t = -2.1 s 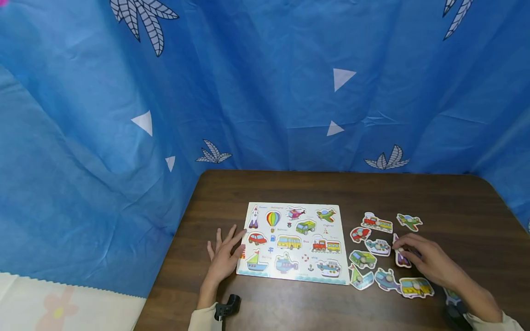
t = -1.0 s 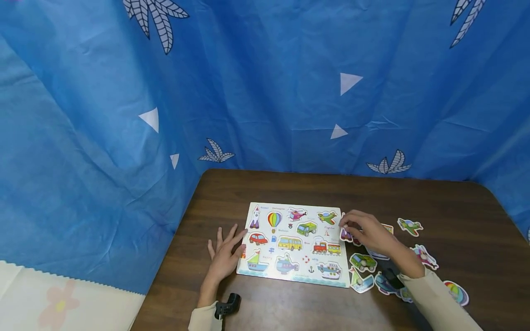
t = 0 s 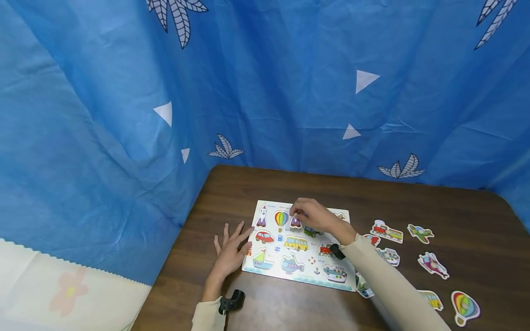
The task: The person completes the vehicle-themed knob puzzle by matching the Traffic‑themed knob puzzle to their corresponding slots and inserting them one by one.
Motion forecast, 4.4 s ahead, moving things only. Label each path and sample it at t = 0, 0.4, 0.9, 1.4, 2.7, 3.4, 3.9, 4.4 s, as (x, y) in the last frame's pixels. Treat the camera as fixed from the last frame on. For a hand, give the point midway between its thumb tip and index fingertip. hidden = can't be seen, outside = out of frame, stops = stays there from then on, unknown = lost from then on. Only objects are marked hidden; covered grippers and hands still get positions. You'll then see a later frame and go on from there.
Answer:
purple and white rocket puzzle piece: (296, 220) (280, 219) (264, 218) stops
right hand: (292, 218) (276, 217) (262, 217) (258, 217) (285, 209) (353, 212) (368, 217) (385, 228)

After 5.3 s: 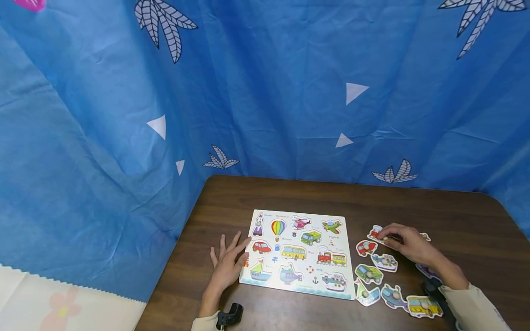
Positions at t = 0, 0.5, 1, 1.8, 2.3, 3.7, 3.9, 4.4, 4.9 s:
red and yellow train puzzle piece: (383, 237) (387, 235) (378, 237) (358, 243) (343, 252) (329, 258) stops
right hand: (384, 243) (388, 241) (379, 243) (358, 250) (342, 256) (328, 266) (328, 267) (329, 265) (340, 267)

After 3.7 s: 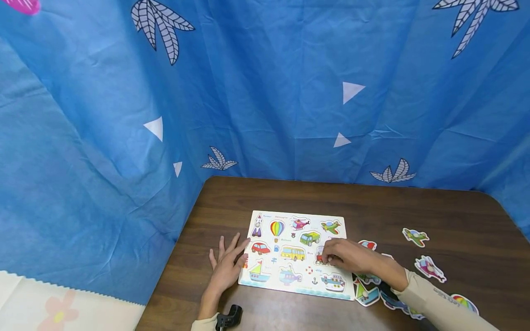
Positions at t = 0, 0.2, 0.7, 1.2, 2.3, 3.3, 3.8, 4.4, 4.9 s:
sailboat puzzle piece: (366, 294) (366, 294) (366, 294) (366, 294) (366, 296) (366, 296) (360, 294) (330, 284) (310, 276)
right hand: (327, 267) (327, 267) (329, 265) (340, 267) (363, 301) (363, 307) (356, 299) (323, 285) (305, 281)

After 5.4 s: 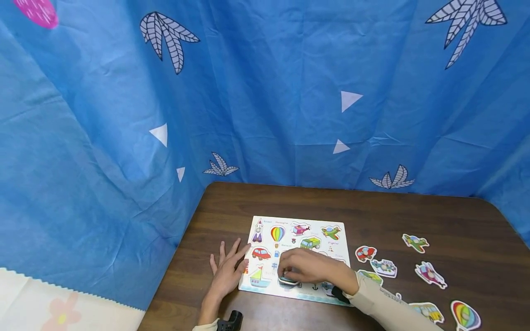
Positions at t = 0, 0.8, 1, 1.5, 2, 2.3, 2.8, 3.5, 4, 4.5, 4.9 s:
sailboat puzzle piece: (287, 279) (264, 278) (262, 279) stops
right hand: (280, 280) (259, 283) (259, 285) (254, 285) (254, 283) (254, 284) (253, 285) (254, 281) (287, 269) (332, 252) (355, 251)

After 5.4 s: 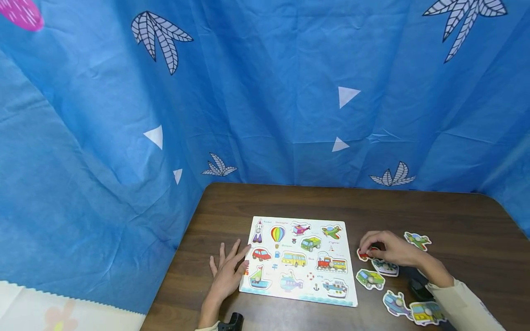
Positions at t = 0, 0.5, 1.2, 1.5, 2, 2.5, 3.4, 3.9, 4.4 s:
red car puzzle piece: (367, 253) (368, 252) (356, 250) (343, 248) (320, 250) (303, 249) (272, 253) (260, 253) (259, 254)
right hand: (365, 257) (366, 261) (353, 253) (339, 252) (316, 254) (298, 254) (265, 257) (255, 260) (254, 258)

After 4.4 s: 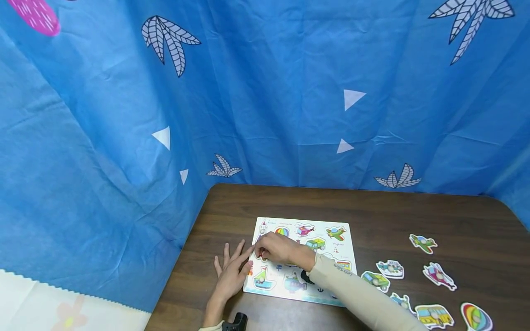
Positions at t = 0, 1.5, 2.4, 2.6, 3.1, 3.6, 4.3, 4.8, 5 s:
green truck puzzle piece: (376, 281) (376, 281) (376, 281) (376, 281) (376, 281) (374, 280) (374, 281) (366, 265) (359, 258)
right hand: (258, 258) (278, 252) (335, 250) (345, 256) (363, 272) (372, 283) (370, 285) (361, 269) (354, 261)

